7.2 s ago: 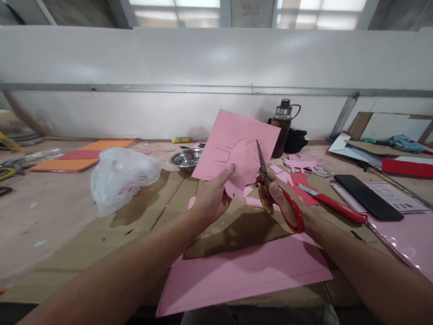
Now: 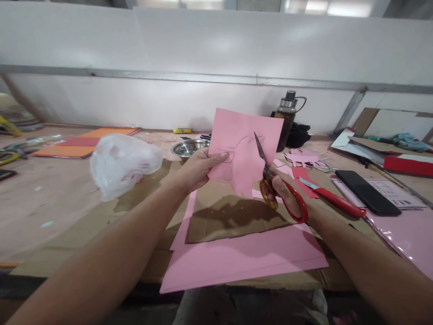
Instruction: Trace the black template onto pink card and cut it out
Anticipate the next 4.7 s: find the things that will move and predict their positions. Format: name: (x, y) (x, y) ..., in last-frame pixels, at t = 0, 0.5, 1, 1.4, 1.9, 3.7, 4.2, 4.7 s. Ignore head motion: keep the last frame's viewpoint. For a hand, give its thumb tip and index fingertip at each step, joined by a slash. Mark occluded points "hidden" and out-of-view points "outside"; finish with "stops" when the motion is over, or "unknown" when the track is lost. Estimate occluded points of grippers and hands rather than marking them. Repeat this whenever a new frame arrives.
left hand: (229, 156)/(232, 156) (226, 153)/(227, 152) (228, 155)/(229, 156) (233, 158)/(235, 157) (236, 158)/(238, 156) (236, 159)/(239, 154) (239, 162)/(243, 155) (239, 161)/(242, 154)

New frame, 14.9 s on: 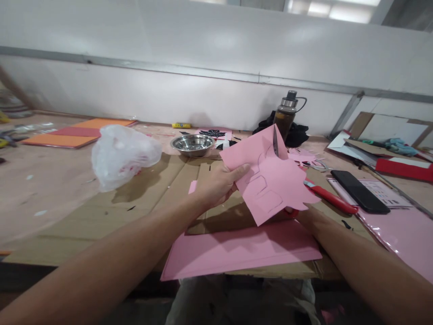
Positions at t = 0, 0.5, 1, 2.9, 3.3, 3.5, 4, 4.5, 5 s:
pink card with traced outline: (265, 176) (262, 173) (247, 167) (250, 140) (233, 136) stops
red and yellow handled scissors: hidden hidden hidden (301, 162) (273, 170) (272, 169) (271, 168) (270, 165) (269, 164)
left hand: (252, 166)/(252, 165) (248, 164)/(249, 161) (241, 158)/(240, 158) (243, 153)/(249, 150) (229, 143)/(237, 139) (234, 145)/(246, 144) (239, 145)/(257, 147) unknown

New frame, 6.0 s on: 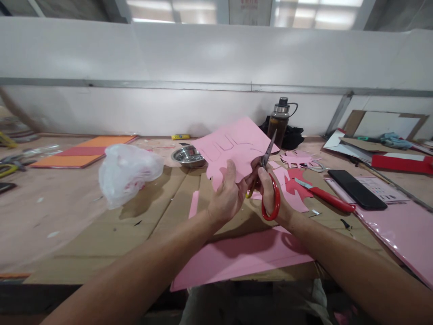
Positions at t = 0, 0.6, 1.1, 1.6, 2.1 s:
left hand: (238, 155)/(255, 151) (244, 161)/(259, 154) (242, 160)/(261, 160) unknown
right hand: (258, 168)/(252, 172) (259, 172)/(255, 169) (261, 168)/(255, 172) (258, 171)/(255, 175) (257, 177)/(256, 185)

